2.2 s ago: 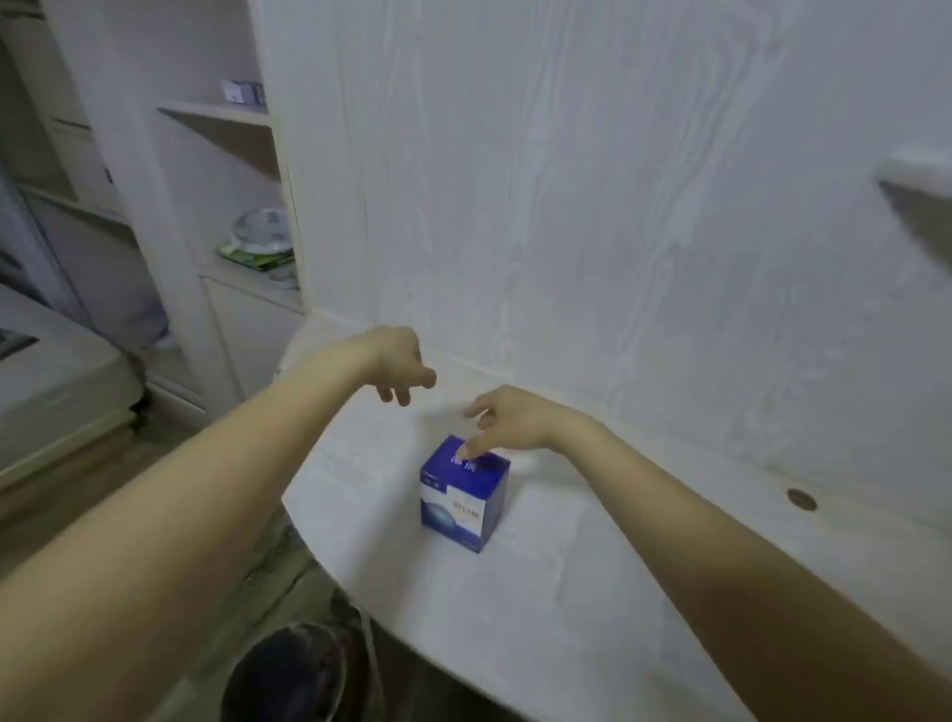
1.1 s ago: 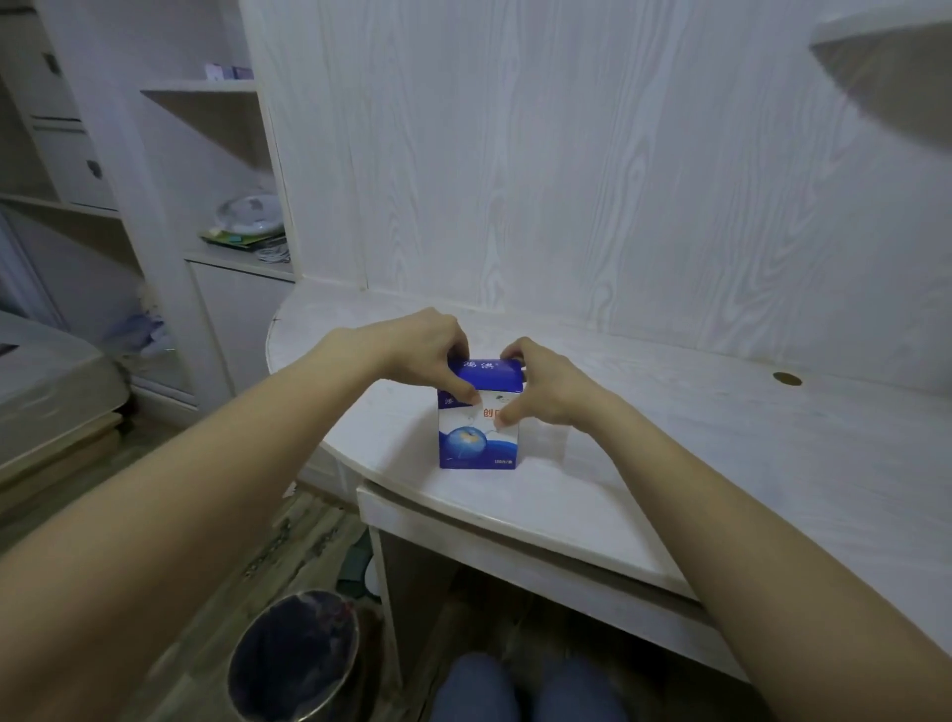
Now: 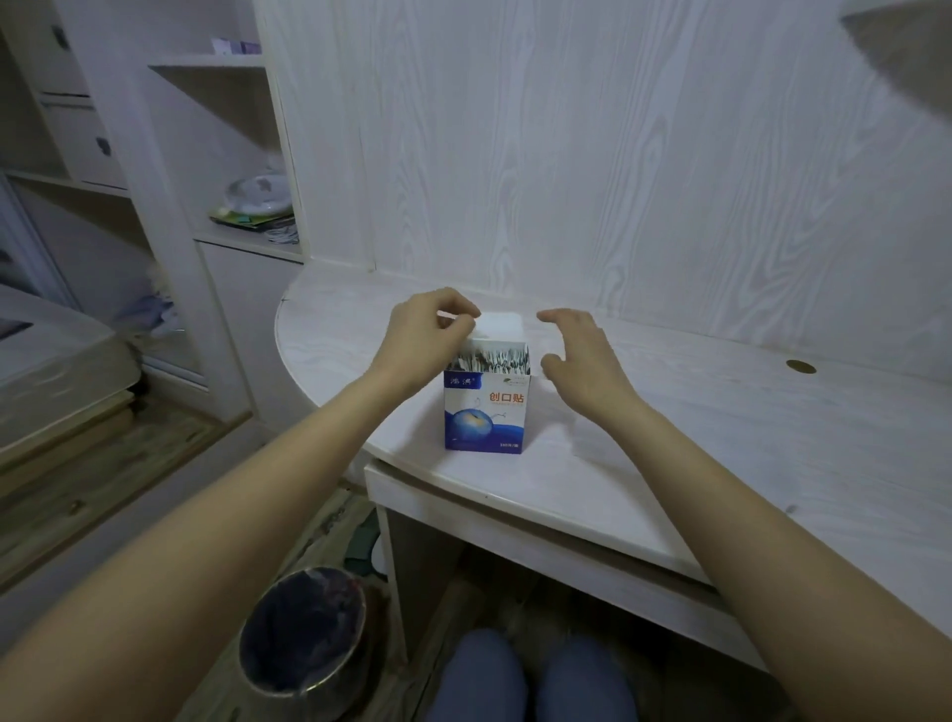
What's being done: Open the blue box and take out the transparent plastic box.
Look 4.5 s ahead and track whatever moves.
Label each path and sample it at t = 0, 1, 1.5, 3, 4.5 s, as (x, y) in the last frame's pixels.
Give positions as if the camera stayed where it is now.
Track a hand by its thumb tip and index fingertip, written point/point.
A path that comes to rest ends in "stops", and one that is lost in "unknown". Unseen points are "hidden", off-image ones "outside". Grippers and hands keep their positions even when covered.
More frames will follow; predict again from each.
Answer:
transparent plastic box: hidden (671, 457) (677, 465) (699, 467) (664, 456)
left hand: (461, 315)/(481, 314) (644, 427)/(659, 402) (628, 464)/(623, 445) (666, 352)/(661, 353) (660, 326)/(665, 294)
right hand: (551, 354)/(540, 312) (698, 434)/(690, 400) (737, 470)/(718, 454) (745, 428)/(765, 368) (672, 364)/(658, 336)

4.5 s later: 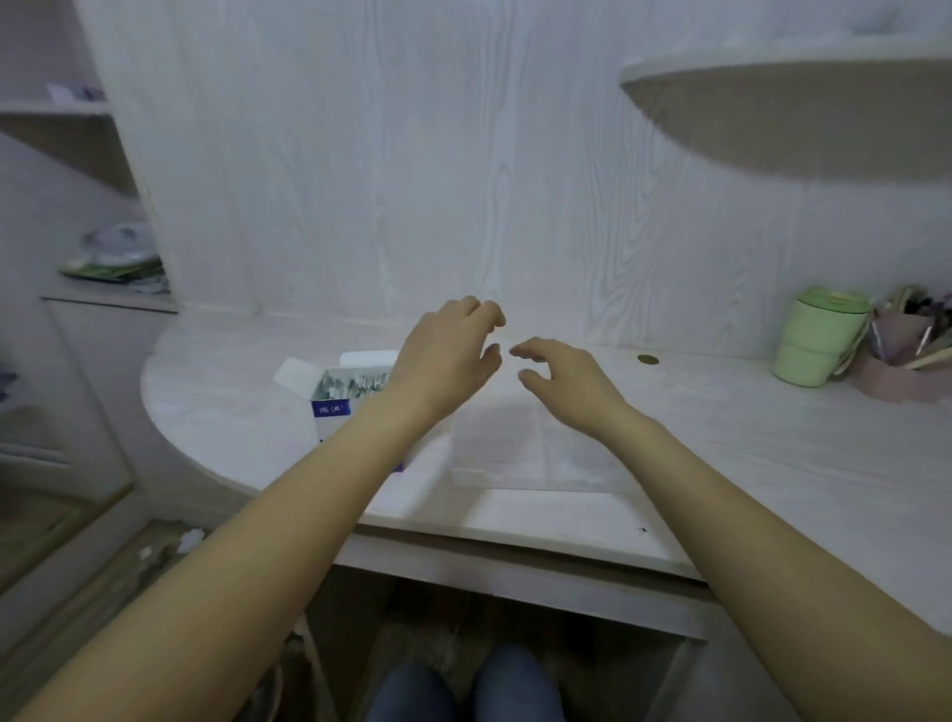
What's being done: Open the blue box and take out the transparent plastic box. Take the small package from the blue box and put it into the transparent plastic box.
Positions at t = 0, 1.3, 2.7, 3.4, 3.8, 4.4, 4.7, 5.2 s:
blue and white bandage box: (345, 408) (365, 396) (348, 403) (338, 398) (330, 386) stops
bunch of wrapped bandages: hidden hidden (375, 355) (392, 328) (429, 368) (443, 376) stops
left hand: (501, 335)/(503, 308) (373, 433)/(374, 353) (338, 433)/(338, 385) (340, 398)/(351, 335) (445, 356)/(457, 368) (453, 376)/(464, 379) (461, 374)/(470, 365) (453, 373)/(460, 368)
right hand: (521, 367)/(510, 345) (415, 363)/(410, 380) (379, 345)/(393, 351) (417, 324)/(423, 340) (447, 350)/(446, 355) (483, 391)/(481, 370) (477, 389)/(478, 380) (480, 388)/(488, 375)

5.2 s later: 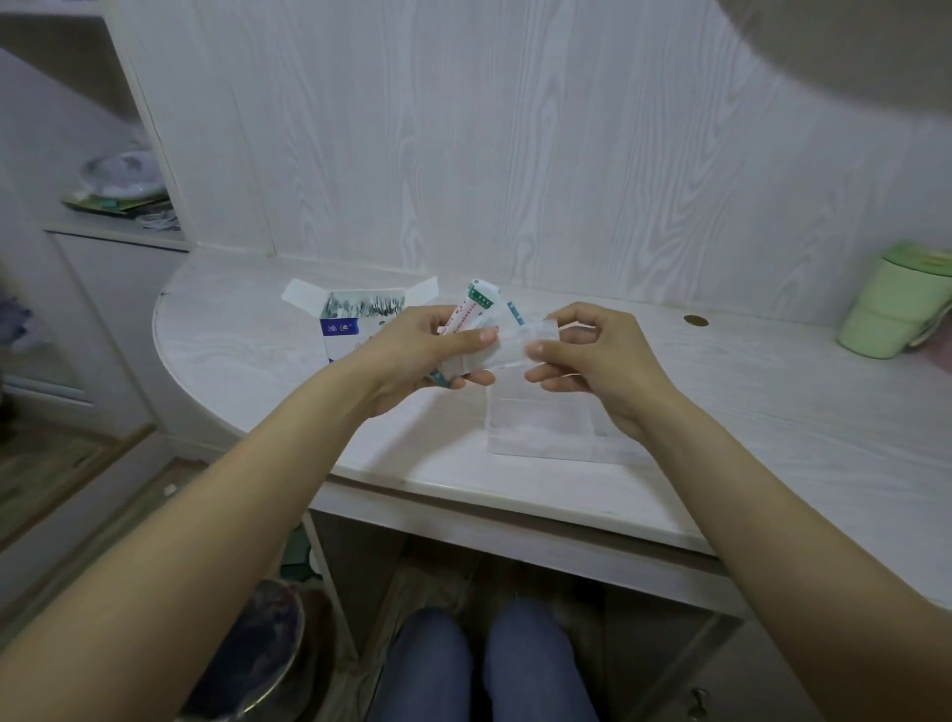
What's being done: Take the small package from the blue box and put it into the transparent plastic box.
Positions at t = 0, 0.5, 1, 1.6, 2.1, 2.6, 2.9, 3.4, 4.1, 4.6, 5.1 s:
bunch of wrapped bandages: (479, 327) (476, 326) (466, 320) (462, 306) (478, 321) (462, 322) (469, 328) (468, 342) (468, 343) (470, 341) (488, 348)
wrapped bandage strip: (518, 345) (513, 348) (515, 357) (516, 342) (544, 362) (536, 364) (544, 389) (522, 431) (527, 441) stops
left hand: (498, 330)/(504, 324) (502, 345)/(500, 326) (497, 338)/(486, 323) (489, 318)/(480, 305) (508, 347)/(498, 327) (491, 341)/(481, 322) (492, 347)/(485, 328) (480, 356)/(475, 347) (482, 360)/(475, 352) (487, 361)/(480, 353) (519, 366)/(520, 351)
right hand: (527, 348)/(538, 334) (534, 349)/(531, 331) (543, 351)/(545, 346) (549, 337)/(547, 333) (552, 370)/(550, 345) (546, 368)/(537, 349) (551, 390)/(540, 375) (534, 417)/(516, 412) (532, 413)/(510, 419) (538, 413)/(519, 413) (525, 355)/(530, 352)

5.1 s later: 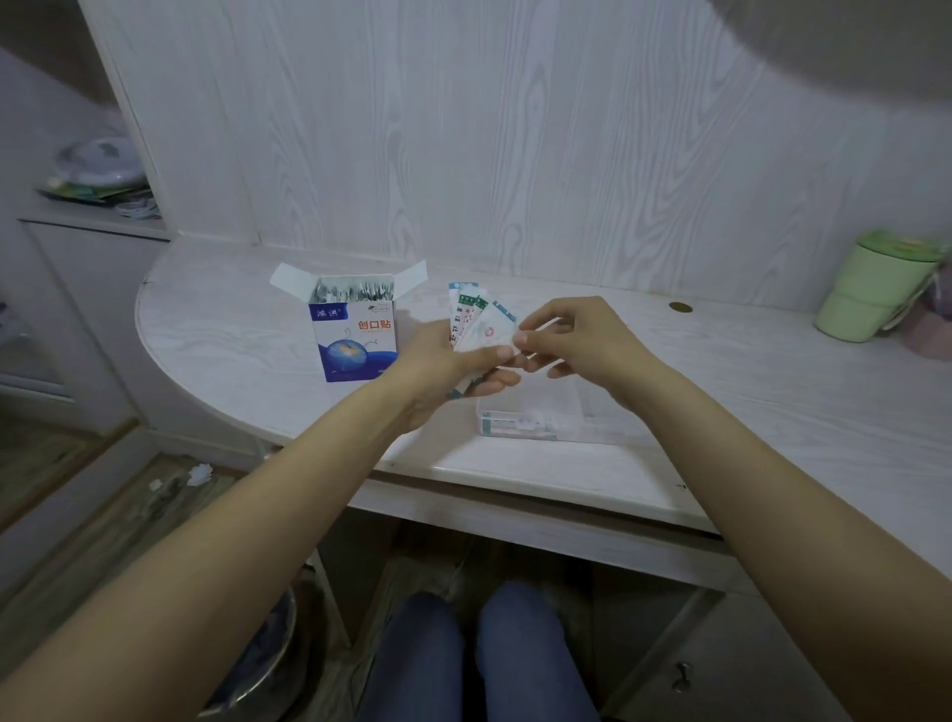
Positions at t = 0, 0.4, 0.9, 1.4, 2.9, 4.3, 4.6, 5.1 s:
bunch of wrapped bandages: (478, 330) (492, 323) (458, 313) (457, 316) (521, 315) (567, 343) stops
wrapped bandage strip: hidden (536, 328) (534, 353) (515, 412) (518, 426) stops
wrapped bandage strip: hidden hidden hidden hidden (575, 359) (620, 425) stops
left hand: (508, 347)/(509, 333) (524, 326)/(528, 327) (487, 310)/(495, 316) (486, 314)/(493, 317) (554, 326)/(545, 318) (578, 343)/(584, 338) stops
right hand: (514, 337)/(519, 334) (547, 334)/(551, 328) (560, 352)/(566, 347) (537, 396)/(535, 395) (598, 347)/(601, 340) (626, 393)/(637, 403) (610, 393)/(649, 422) (635, 410)/(586, 418)

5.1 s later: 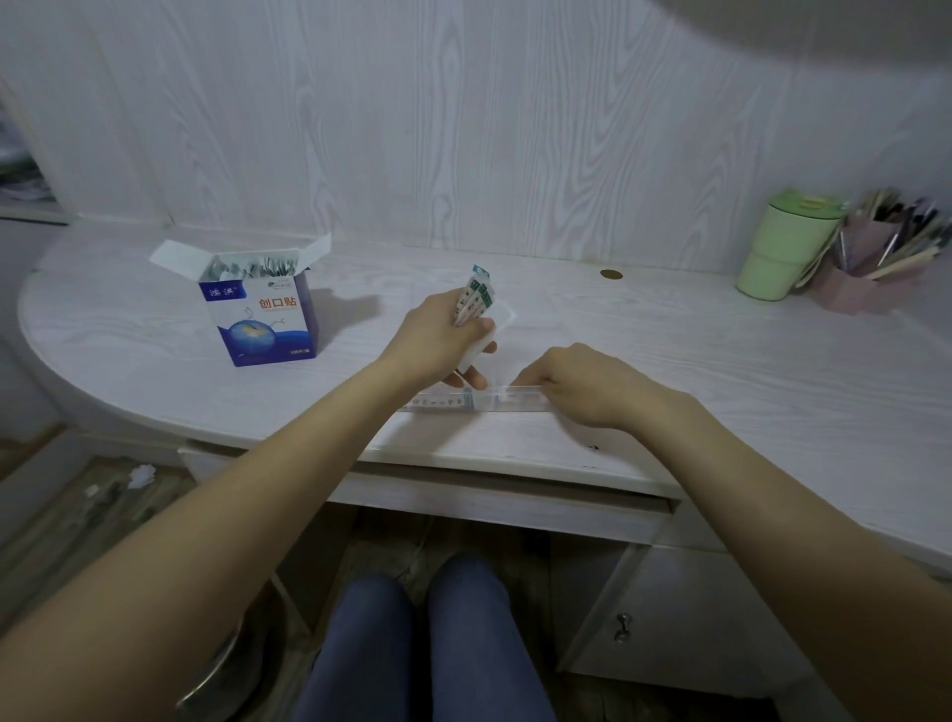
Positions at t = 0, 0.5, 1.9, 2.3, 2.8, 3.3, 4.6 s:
bunch of wrapped bandages: (476, 310) (460, 306) (363, 301) (373, 303) (377, 303) (381, 283) (391, 311)
wrapped bandage strip: (525, 396) (523, 398) hidden hidden (500, 400) stops
wrapped bandage strip: hidden hidden hidden hidden hidden (403, 314) (428, 387)
left hand: (489, 312)/(494, 305) (478, 307)/(486, 301) (373, 281)/(396, 300) (382, 279)/(406, 301) (386, 283)/(409, 303) (399, 284)/(424, 290) (414, 341)/(408, 333)
right hand: (548, 376)/(504, 387) (550, 377)/(504, 390) (454, 361)/(451, 363) (451, 373)/(442, 380) (419, 354)/(437, 380) (428, 291)/(432, 287) (460, 367)/(445, 373)

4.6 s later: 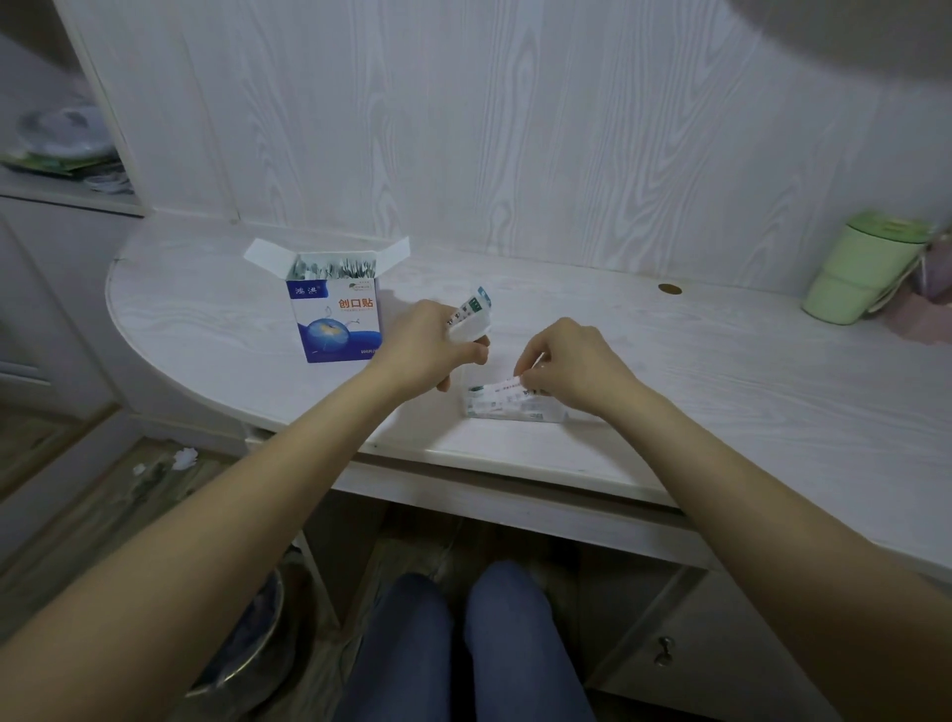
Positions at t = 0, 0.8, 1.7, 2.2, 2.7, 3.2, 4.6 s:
bunch of wrapped bandages: (469, 317) (457, 309) (460, 310) (435, 308) (481, 320) (491, 336) (480, 306)
wrapped bandage strip: hidden hidden (496, 341) (509, 373) (506, 400) stops
left hand: (490, 348)/(483, 340) (480, 346)/(480, 347) (486, 312)/(486, 320) (455, 298)/(459, 303) (495, 327)/(492, 340) (497, 345)/(488, 363) (504, 304)/(513, 322)
right hand: (532, 376)/(517, 381) (511, 333)/(505, 328) (520, 327)/(523, 324) (531, 356)/(527, 353) (514, 383)/(506, 372) (538, 377)/(509, 381) (517, 323)/(520, 314)

